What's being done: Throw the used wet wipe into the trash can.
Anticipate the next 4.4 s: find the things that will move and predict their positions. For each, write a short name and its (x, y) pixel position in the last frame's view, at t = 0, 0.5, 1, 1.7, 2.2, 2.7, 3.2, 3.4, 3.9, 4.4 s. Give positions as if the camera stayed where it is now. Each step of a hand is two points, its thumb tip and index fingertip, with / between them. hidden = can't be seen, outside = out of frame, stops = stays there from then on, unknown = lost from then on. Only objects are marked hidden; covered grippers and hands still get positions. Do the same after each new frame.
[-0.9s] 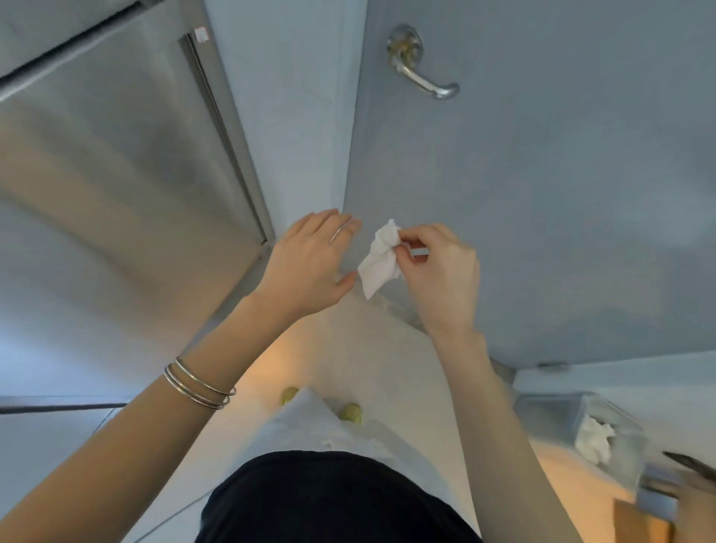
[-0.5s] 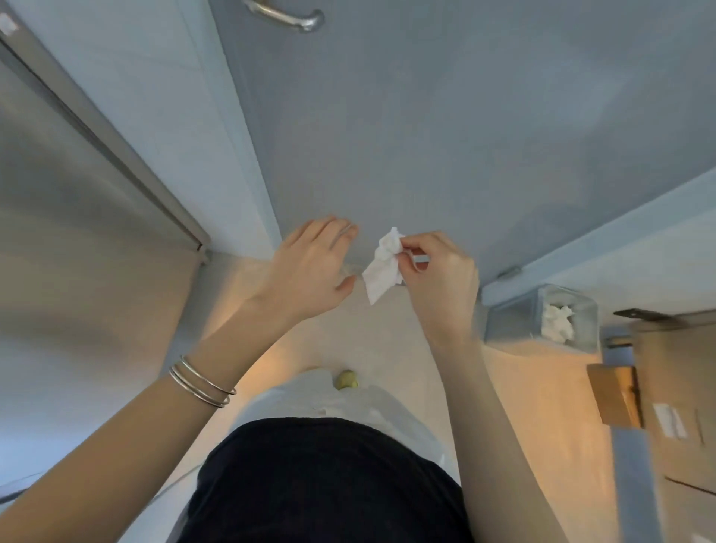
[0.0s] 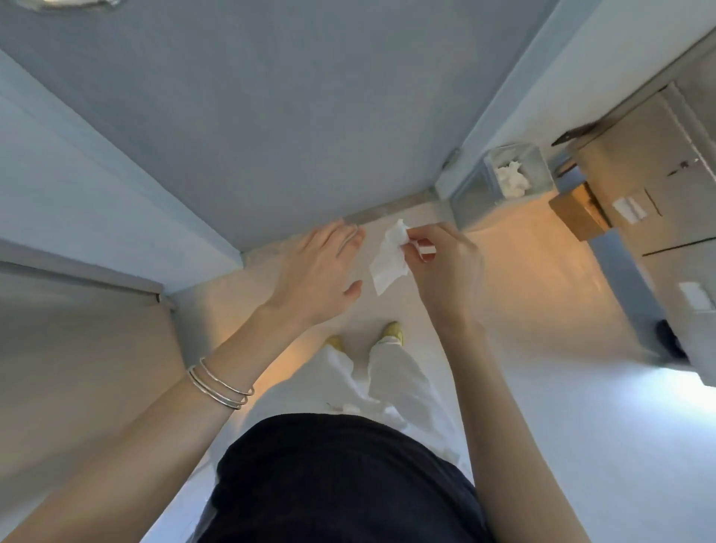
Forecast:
white wet wipe: (389, 257) (443, 311) (576, 385) (665, 356) (679, 257) outside outside outside outside (666, 85)
left hand: (352, 284)/(353, 232) (387, 320)/(397, 272) (512, 400)/(523, 350) (610, 360)/(619, 311) (627, 268)/(633, 222) (695, 247)/(693, 201) outside outside (704, 107)/(700, 65) (673, 87)/(660, 53)
right hand: (410, 245)/(407, 237) (466, 301)/(461, 292) (603, 371)/(596, 363) (692, 348)/(685, 341) (705, 247)/(696, 241) outside outside outside outside (686, 57)/(672, 60)

